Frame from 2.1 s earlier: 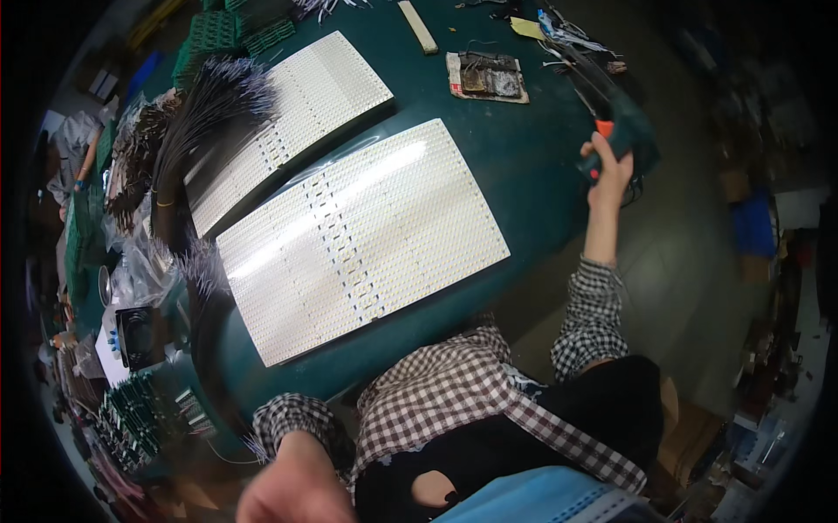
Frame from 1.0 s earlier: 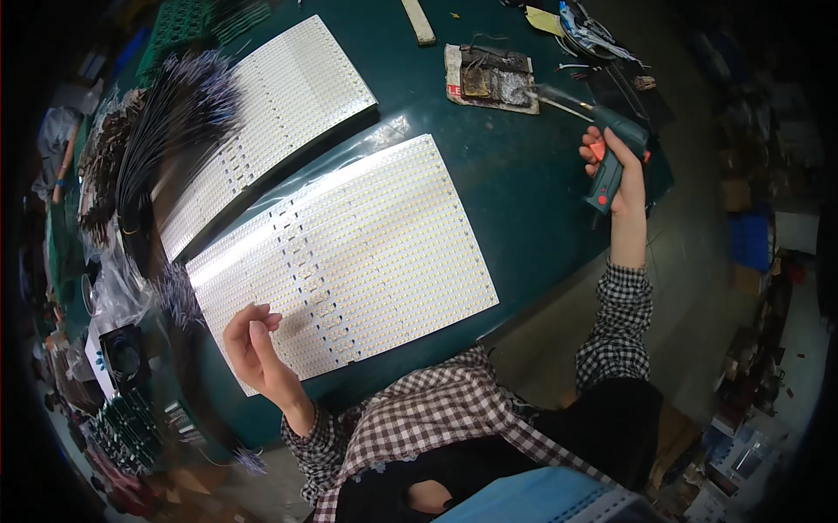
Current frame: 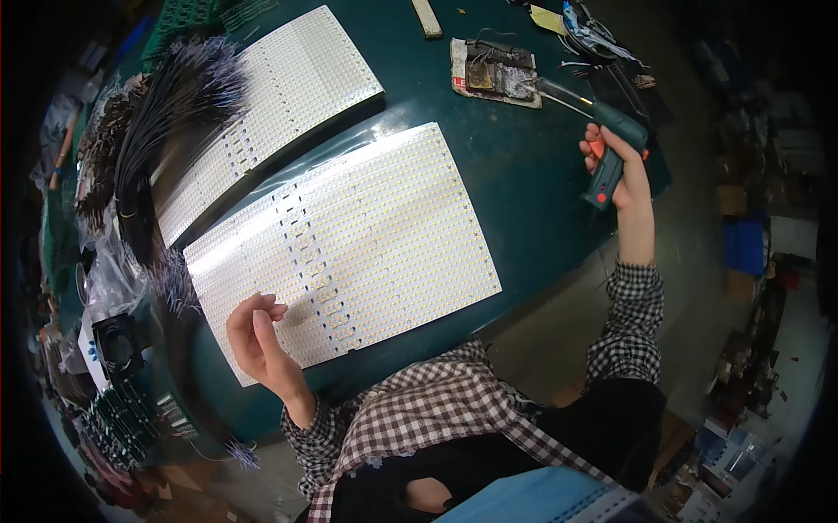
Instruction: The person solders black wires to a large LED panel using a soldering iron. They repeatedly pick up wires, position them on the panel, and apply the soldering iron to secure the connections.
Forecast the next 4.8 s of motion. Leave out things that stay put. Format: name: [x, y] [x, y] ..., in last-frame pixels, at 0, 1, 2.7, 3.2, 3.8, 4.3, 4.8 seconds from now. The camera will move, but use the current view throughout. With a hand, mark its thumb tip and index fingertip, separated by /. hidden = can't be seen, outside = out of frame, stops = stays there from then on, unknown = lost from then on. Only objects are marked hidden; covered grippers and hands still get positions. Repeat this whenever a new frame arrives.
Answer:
green soldering gun with orange trigger: [615, 133] [624, 150] [597, 154] [589, 144] [597, 135] [589, 132] [567, 131]
left hand: [256, 313]/[256, 296] [250, 316]/[250, 300] [242, 331]/[229, 324] [203, 357]/[186, 355] [205, 299]/[181, 286] [205, 270]/[199, 268] [182, 304]/[171, 297]
right hand: [604, 131]/[592, 128] [608, 153]/[599, 150] [609, 128]/[589, 120] [601, 138]/[582, 127] [605, 130]/[589, 121] [601, 124]/[584, 116] [582, 125]/[560, 118]

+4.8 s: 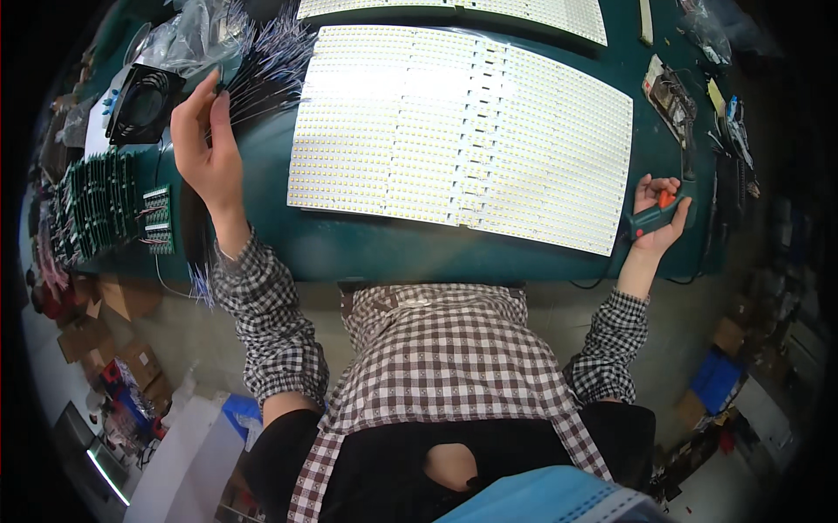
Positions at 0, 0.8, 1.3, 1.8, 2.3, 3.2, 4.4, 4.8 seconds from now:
green soldering gun with orange trigger: [676, 199] [676, 197] [682, 204] [684, 213] [688, 204] [665, 195] [659, 186] [663, 217]
thin black wire with stripped ends: [216, 94] [294, 194] [344, 251] [339, 247] [319, 244] [330, 251] [327, 249] [334, 253]
right hand: [690, 203]/[677, 185] [691, 198]/[676, 182] [692, 201]/[676, 184] [682, 221]/[665, 198] [685, 210]/[668, 187] [665, 201]/[643, 179] [662, 197]/[639, 177] [659, 240]/[636, 206]

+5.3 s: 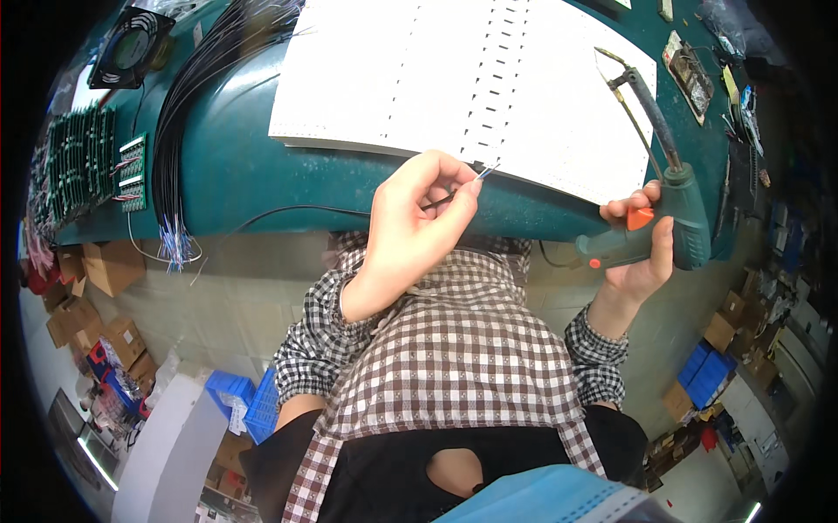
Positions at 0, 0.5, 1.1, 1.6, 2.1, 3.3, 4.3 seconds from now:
green soldering gun with orange trigger: [680, 203] [677, 195] [696, 182] [715, 167] [698, 93] [720, 121] [665, 203]
thin black wire with stripped ends: [354, 212] [352, 213] [331, 213] [259, 142] [273, 75] [420, 160] [415, 173]
left hand: [473, 187]/[469, 184] [467, 189]/[466, 183] [451, 171]/[448, 163] [283, 119]/[281, 118] [283, 76]/[281, 82] [413, 169]/[408, 164] [432, 162]/[428, 162]
right hand: [668, 222]/[650, 186] [668, 215]/[649, 180] [688, 198]/[668, 170] [728, 170]/[710, 145] [709, 103]/[683, 79] [733, 135]/[707, 106] [664, 227]/[635, 196]

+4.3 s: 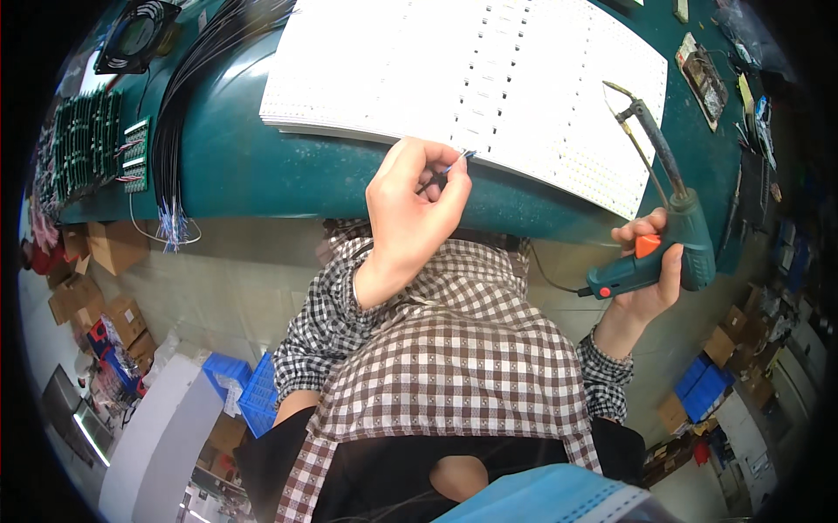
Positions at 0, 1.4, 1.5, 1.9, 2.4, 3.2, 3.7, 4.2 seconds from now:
green soldering gun with orange trigger: [683, 225] [684, 213] [684, 212] [707, 224] [712, 240] stops
thin black wire with stripped ends: [439, 174] [474, 168] [474, 168] [471, 173] [473, 180] stops
left hand: [457, 165]/[453, 164] [464, 178]/[459, 178] [463, 179]/[458, 181] [463, 187]/[461, 187] [463, 193]/[461, 193] [463, 198]/[462, 197] stops
right hand: [681, 249]/[655, 215] [682, 237]/[654, 203] [681, 237]/[653, 203] [707, 246]/[681, 210] [717, 255]/[706, 227] stops

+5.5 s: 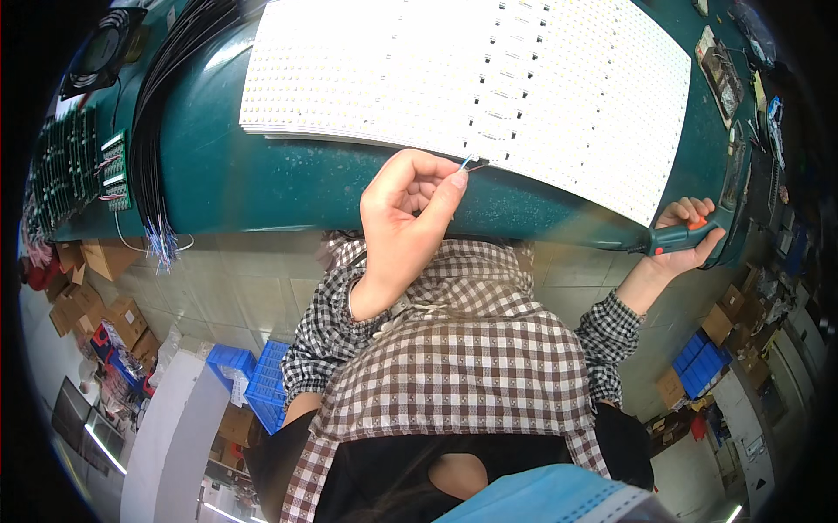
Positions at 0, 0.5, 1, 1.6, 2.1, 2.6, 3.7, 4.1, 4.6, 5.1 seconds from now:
green soldering gun with orange trigger: [715, 222] hidden hidden [716, 221] [715, 220] [716, 219] [743, 262] [636, 182] [628, 169] [617, 159]
thin black wire with stripped ends: hidden [465, 164] [454, 163] [470, 174] [472, 172] [467, 178] [487, 184] [505, 196] [516, 204] [519, 205]

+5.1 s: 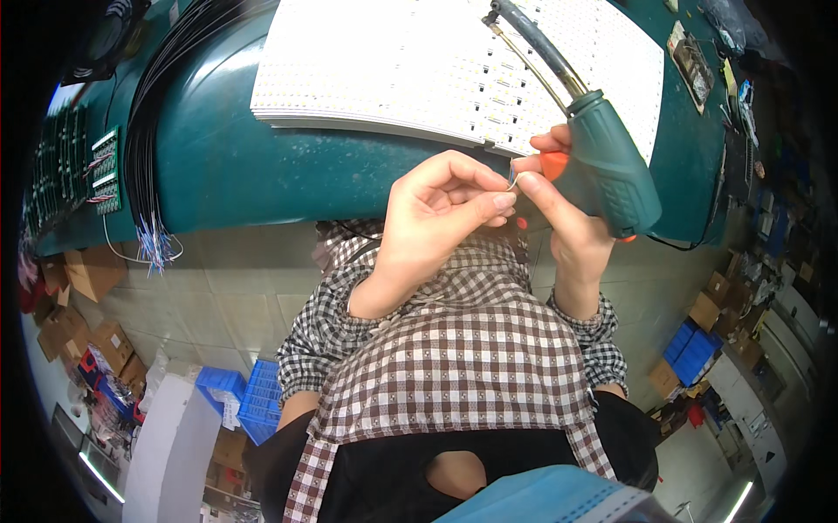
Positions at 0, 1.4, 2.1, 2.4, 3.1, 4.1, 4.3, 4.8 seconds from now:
green soldering gun with orange trigger: [598, 136] [602, 138] [626, 160] [624, 164] [626, 205] [627, 215] [627, 216] [643, 209]
thin black wire with stripped ends: [511, 186] [507, 181] [474, 151] [439, 181] [462, 150] [415, 166] [416, 143] [469, 133]
left hand: [503, 197]/[496, 182] [497, 188]/[500, 183] [461, 155]/[463, 157] [446, 151]/[452, 157] [457, 156]/[452, 155] [453, 160]/[445, 157] [449, 145]/[441, 143] [466, 140]/[463, 136]
right hand: [527, 176]/[556, 124] [523, 170]/[550, 127] [568, 179]/[590, 148] [577, 182]/[587, 153] [596, 225]/[592, 192] [606, 239]/[598, 200] [606, 239]/[598, 200] [623, 231]/[610, 190]

